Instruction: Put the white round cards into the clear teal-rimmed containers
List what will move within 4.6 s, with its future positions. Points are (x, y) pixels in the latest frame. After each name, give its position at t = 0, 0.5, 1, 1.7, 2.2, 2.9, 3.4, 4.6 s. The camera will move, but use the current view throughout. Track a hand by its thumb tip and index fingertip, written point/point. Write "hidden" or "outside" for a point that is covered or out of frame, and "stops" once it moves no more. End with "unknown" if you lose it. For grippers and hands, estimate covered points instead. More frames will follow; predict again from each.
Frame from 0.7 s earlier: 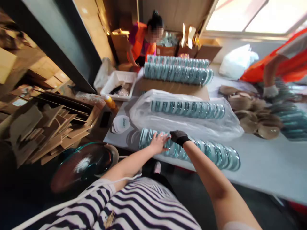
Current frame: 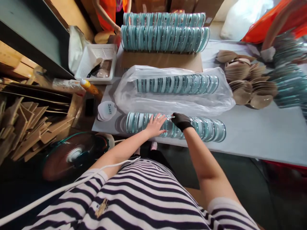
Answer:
left hand: (164, 131)/(165, 119) (165, 131)/(167, 119) (166, 131)/(167, 119) (166, 131)/(167, 119) (176, 130)/(175, 119) (177, 131)/(177, 119) (184, 134)/(185, 121) (193, 136)/(194, 123)

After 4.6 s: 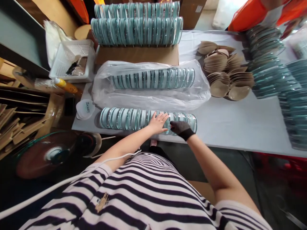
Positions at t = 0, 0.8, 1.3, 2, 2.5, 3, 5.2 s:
left hand: (167, 129)/(169, 116) (177, 129)/(177, 116) (177, 129)/(177, 115) (177, 128)/(177, 115) (178, 128)/(179, 115) (182, 130)/(187, 119) (93, 116)/(91, 109)
right hand: (171, 127)/(171, 126) (176, 114)/(175, 113) (181, 114)/(181, 114) (181, 123)/(180, 124) (188, 129)/(187, 127) (184, 114)/(186, 114) (93, 106)/(98, 105)

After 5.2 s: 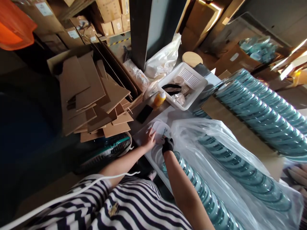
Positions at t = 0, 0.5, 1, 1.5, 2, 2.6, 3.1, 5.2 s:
stack of white round cards: (162, 132) (161, 133) (161, 134) (162, 134) (156, 138) (150, 154) (158, 150) outside

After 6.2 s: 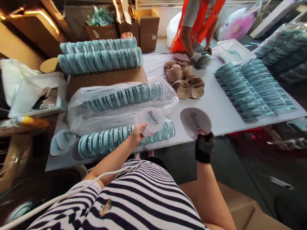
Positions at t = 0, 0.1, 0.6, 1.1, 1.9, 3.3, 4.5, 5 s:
stack of white round cards: (150, 120) (157, 116) (164, 112) (166, 113) (161, 117) (159, 115) (148, 116) (149, 116)
white round printed card: (183, 138) (185, 138) (172, 129) hidden hidden hidden hidden hidden
left hand: (148, 123)/(148, 119) (154, 119)/(154, 115) (163, 114)/(162, 112) (165, 115)/(164, 113) (165, 119)/(164, 117) (160, 118)/(159, 115) (149, 118)/(147, 114) (151, 119)/(149, 116)

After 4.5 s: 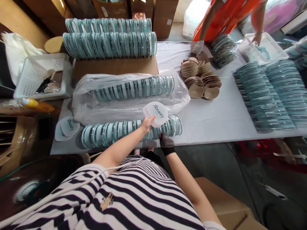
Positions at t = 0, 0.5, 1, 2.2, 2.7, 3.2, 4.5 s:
stack of white round cards: (155, 113) (157, 114) (147, 112) (147, 114) (148, 114) (136, 113) (137, 115)
white round printed card: hidden hidden hidden hidden (150, 114) (158, 124) hidden
left hand: (156, 115)/(154, 111) (158, 116)/(156, 113) (151, 115)/(148, 110) (147, 116)/(147, 112) (148, 116)/(148, 113) (138, 116)/(138, 113) (137, 118)/(137, 114)
right hand: (161, 137)/(160, 137) (165, 127)/(164, 128) (169, 117)/(167, 116) (153, 137)/(154, 138) (161, 122)/(164, 118) (157, 135)/(161, 131) unknown

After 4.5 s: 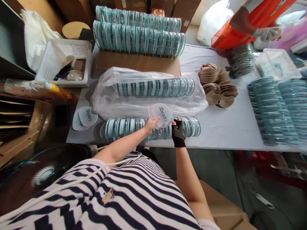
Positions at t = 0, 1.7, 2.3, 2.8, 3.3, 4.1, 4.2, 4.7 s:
stack of white round cards: (160, 115) (151, 113) (140, 114) (138, 114) (138, 114) (139, 117) (133, 117) (132, 119)
white round printed card: hidden (153, 113) (150, 145) (146, 132) hidden hidden hidden hidden
white round printed card: hidden hidden hidden hidden (140, 114) (143, 116) (142, 117) (145, 120)
left hand: (160, 118)/(159, 114) (151, 116)/(151, 113) (141, 116)/(140, 114) (139, 116)/(139, 112) (139, 115)/(137, 111) (140, 117)/(141, 114) (139, 119)/(139, 116) (137, 120)/(138, 117)

